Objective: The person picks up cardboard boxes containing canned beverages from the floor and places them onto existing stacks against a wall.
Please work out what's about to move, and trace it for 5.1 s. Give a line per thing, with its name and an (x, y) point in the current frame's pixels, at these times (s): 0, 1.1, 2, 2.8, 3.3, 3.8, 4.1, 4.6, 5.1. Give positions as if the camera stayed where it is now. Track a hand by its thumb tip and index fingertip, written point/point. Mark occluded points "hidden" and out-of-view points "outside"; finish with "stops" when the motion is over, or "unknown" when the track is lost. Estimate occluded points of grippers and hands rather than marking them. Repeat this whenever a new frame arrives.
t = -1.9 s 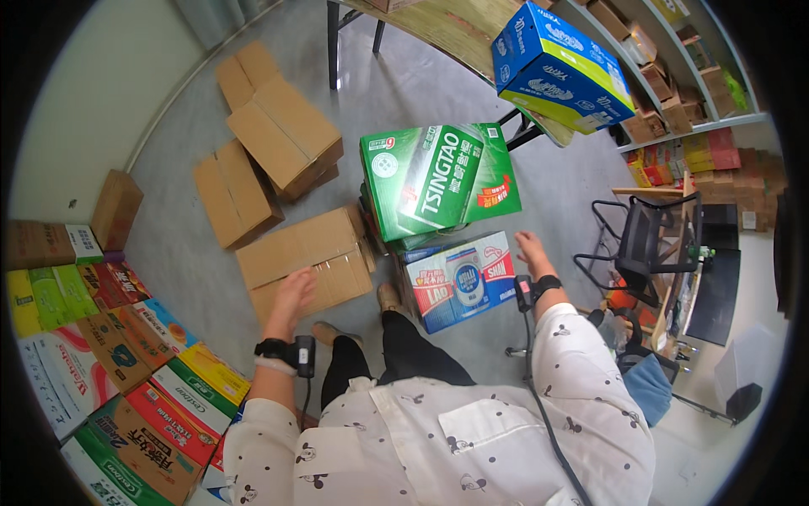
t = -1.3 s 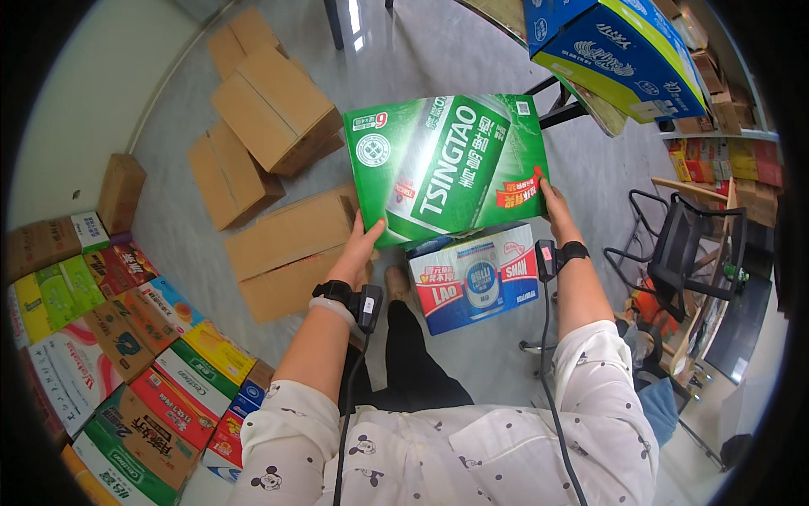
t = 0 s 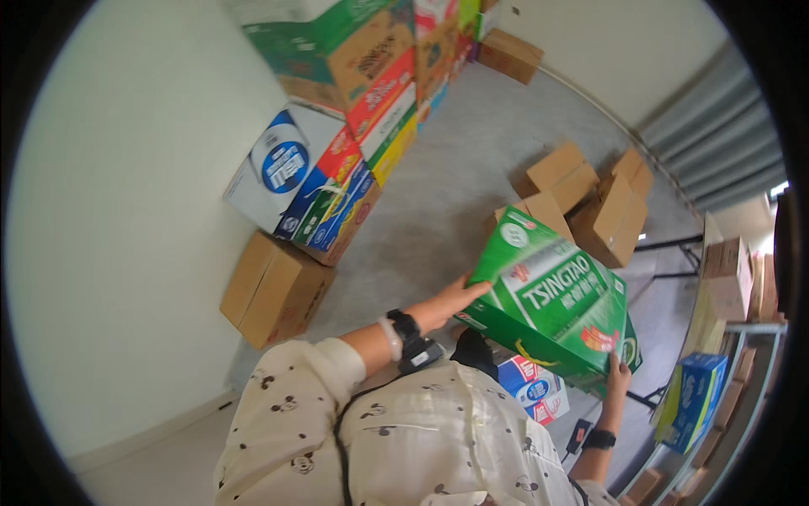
bright green Tsingtao beer box: (550, 297) (282, 161) (281, 162) (286, 162) (281, 169) stops
left hand: (490, 283)/(489, 276) (246, 210)/(252, 211) (238, 202)/(252, 198) (229, 212)/(247, 212) (241, 305)/(253, 305) (247, 339)/(256, 336) (264, 362)/(272, 357) (297, 399)/(305, 394) (288, 432)/(295, 426)
right hand: (615, 352)/(610, 366) (317, 99)/(324, 95) (308, 106)/(331, 95) (311, 123)/(330, 104) (424, 229)/(421, 234) (406, 278)/(404, 281) (439, 297)/(436, 298) (505, 349)/(499, 348) (471, 381)/(466, 379)

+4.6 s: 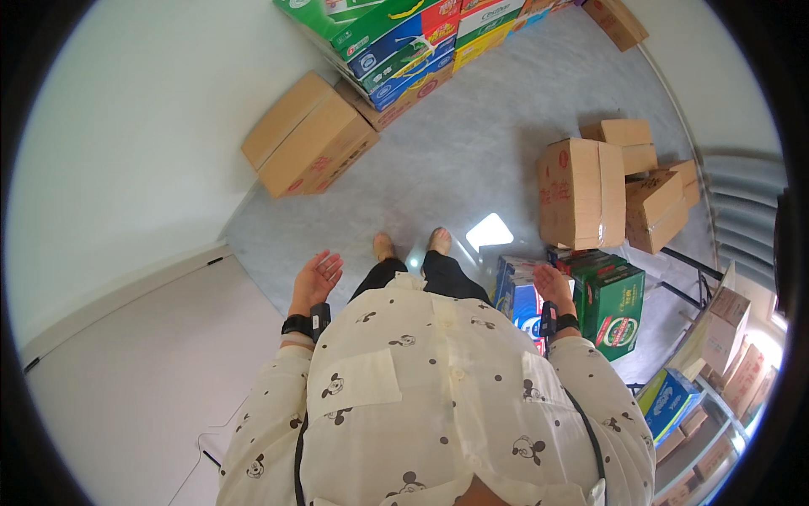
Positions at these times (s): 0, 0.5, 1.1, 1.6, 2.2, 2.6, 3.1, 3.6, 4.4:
left hand: (318, 255)/(328, 252) (290, 298)/(299, 292) (273, 310)/(282, 303) (272, 323)/(279, 316) (272, 313)/(280, 307) stops
right hand: (550, 266)/(543, 263) (512, 285)/(507, 282) (476, 341)/(470, 337) (468, 344)/(463, 337) (469, 348)/(465, 342) (467, 343)/(463, 338) (469, 341)/(464, 336) (470, 342)/(466, 337) (467, 348)/(464, 341)

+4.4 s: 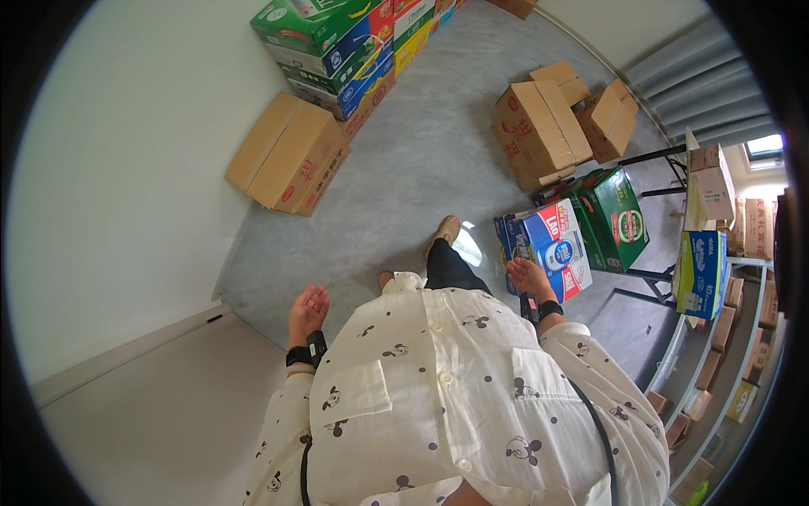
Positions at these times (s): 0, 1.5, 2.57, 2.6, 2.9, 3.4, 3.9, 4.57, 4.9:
left hand: (305, 291)/(312, 286) (306, 290)/(312, 284) (426, 220)/(428, 220) (428, 221)/(430, 221) (405, 210)/(411, 209) (396, 214)/(401, 213) (395, 207)/(399, 209) (381, 212)/(387, 213) (374, 213)/(380, 215)
right hand: (521, 259)/(514, 257) (528, 276)/(520, 274) (570, 299)/(563, 297) (572, 299)/(565, 297) (563, 289)/(556, 288) (567, 286)/(561, 283) (569, 291)/(562, 289) (569, 277)/(561, 275) (565, 276)/(557, 274)

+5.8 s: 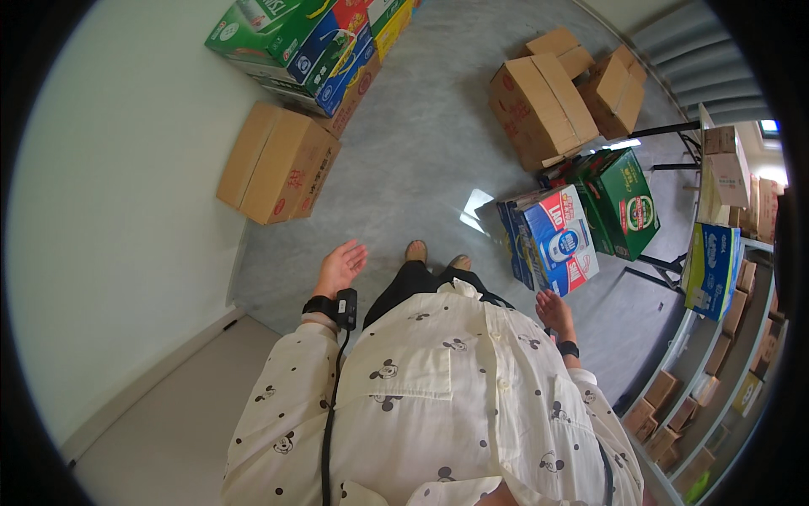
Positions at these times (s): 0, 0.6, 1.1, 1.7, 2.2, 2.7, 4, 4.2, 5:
left hand: (347, 245)/(355, 241) (344, 255)/(352, 250) (273, 260)/(281, 258) (227, 206)/(234, 209) (243, 210)/(248, 217) (249, 190)/(252, 194) (256, 194)/(259, 200) (252, 188)/(257, 194) (252, 183)/(258, 189)
right hand: (553, 292)/(545, 289) (557, 276)/(548, 274) (510, 195)/(503, 195) (373, 135)/(376, 140) (307, 132)/(312, 118) (300, 113)/(306, 101) (384, 148)/(392, 146) (368, 149)/(372, 150) (309, 142)/(311, 144)

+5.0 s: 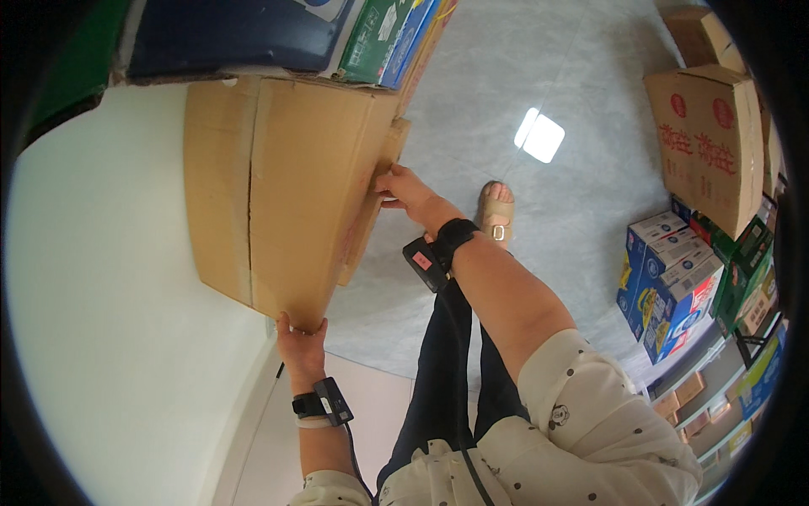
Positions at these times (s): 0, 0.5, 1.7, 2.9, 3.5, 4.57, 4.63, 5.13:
left hand: (280, 315)/(292, 304) (289, 308)/(284, 300) (355, 476)/(323, 440) (364, 501)/(361, 478) outside/(439, 482) (693, 434)/(688, 419) (699, 425)/(694, 410) (766, 312)/(752, 295)
right hand: (374, 184)/(375, 173) (463, 219)/(452, 202) (673, 392)/(667, 378) (625, 465)/(624, 454) (648, 437)/(646, 427) (674, 411)/(673, 407) (678, 409)/(677, 405) (720, 392)/(717, 385)

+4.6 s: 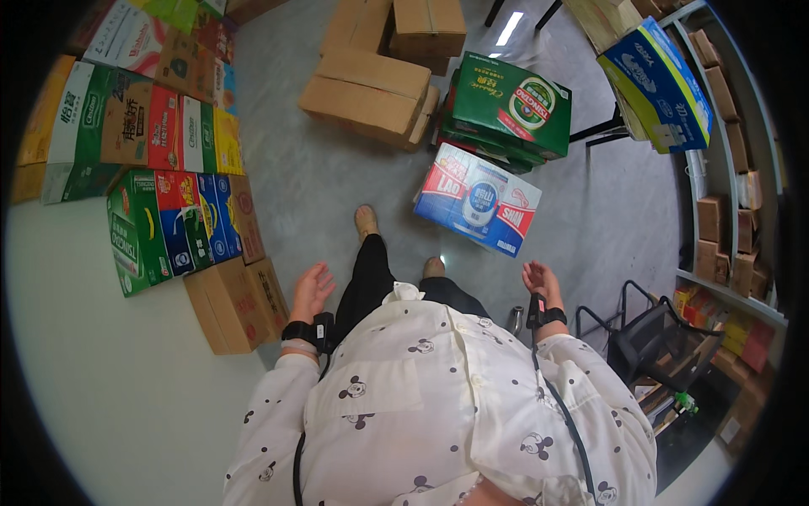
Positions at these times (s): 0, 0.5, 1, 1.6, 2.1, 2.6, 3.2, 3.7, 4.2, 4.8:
blue, white and red Laoshan beer box: (478, 200) (478, 200) (478, 200) (477, 197) (479, 197) (512, 206) (522, 205) (501, 212) (360, 224) (204, 216)
left hand: (320, 265)/(324, 262) (282, 189)/(290, 192) (362, 160)/(362, 164) (433, 192)/(423, 189) (432, 195)/(422, 196) (451, 202)/(445, 201) (449, 216)/(448, 205) (399, 239)/(402, 225) (266, 294)/(277, 278) (171, 310)/(180, 302)
right hand: (538, 263)/(532, 262) (489, 204)/(486, 205) (521, 231)/(525, 236) (510, 220)/(514, 226) (529, 224)/(529, 229) (578, 245)/(574, 249) (599, 263)/(592, 260) (589, 275)/(584, 268) (464, 259)/(475, 248) (236, 169)/(251, 158)

